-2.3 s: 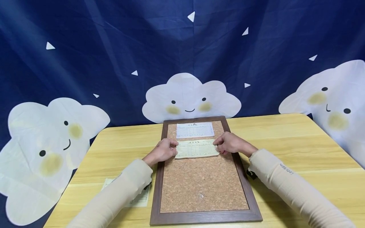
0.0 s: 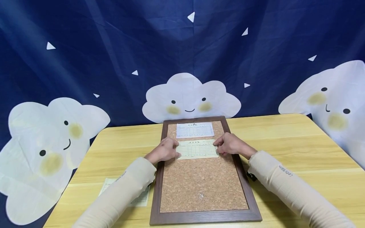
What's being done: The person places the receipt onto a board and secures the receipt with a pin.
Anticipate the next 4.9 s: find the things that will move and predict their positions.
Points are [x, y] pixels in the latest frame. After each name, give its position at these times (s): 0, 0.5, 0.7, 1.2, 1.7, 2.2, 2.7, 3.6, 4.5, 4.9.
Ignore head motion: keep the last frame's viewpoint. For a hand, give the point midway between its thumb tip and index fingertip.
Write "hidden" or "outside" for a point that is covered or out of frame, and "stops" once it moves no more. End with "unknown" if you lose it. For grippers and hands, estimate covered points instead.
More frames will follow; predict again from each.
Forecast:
right hand: [215, 149] [215, 149] [216, 149] [218, 148] [230, 147] [238, 147] [245, 150] [256, 158] [259, 160] [259, 158]

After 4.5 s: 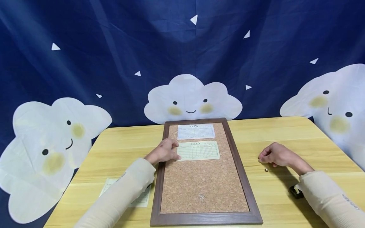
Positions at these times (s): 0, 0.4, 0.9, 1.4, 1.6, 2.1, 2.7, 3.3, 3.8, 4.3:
small metal pin: [259, 160] [260, 159] [258, 155] [254, 150] [252, 149] [247, 146] [242, 143] [237, 141] [233, 141] [231, 140]
right hand: [260, 162] [260, 160] [261, 156] [255, 152] [252, 150] [247, 146] [243, 145] [239, 144] [235, 143] [231, 141]

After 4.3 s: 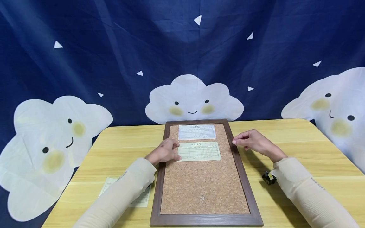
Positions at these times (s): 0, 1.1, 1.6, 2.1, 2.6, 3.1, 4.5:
small metal pin: [233, 141] [230, 138] [226, 138] [222, 136] [218, 135] [214, 133] [204, 133]
right hand: [232, 142] [230, 139] [227, 139] [222, 137] [218, 135] [214, 134] [205, 134]

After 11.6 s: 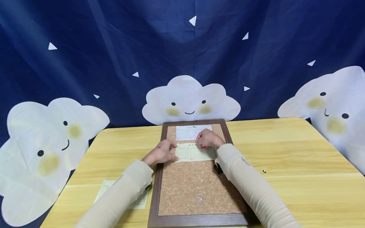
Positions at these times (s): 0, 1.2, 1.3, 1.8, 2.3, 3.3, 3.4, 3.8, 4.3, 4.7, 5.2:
left hand: [176, 154] [176, 154] [176, 154] [177, 154] [176, 154] [175, 152] [175, 152] [173, 151] [170, 150] stops
right hand: [197, 144] [197, 145] [197, 145] [197, 145] [197, 145] [203, 148] [204, 148] [207, 151] [212, 154] [215, 157] [220, 161]

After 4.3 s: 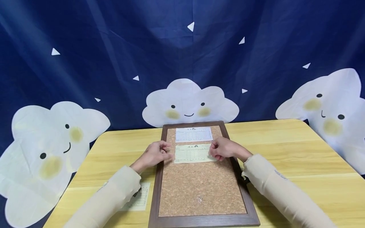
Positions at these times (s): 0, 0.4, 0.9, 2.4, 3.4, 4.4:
left hand: [170, 151] [169, 152] [167, 152] [159, 161] [152, 168] [145, 173]
right hand: [211, 155] [214, 158] [219, 162] [232, 164] stops

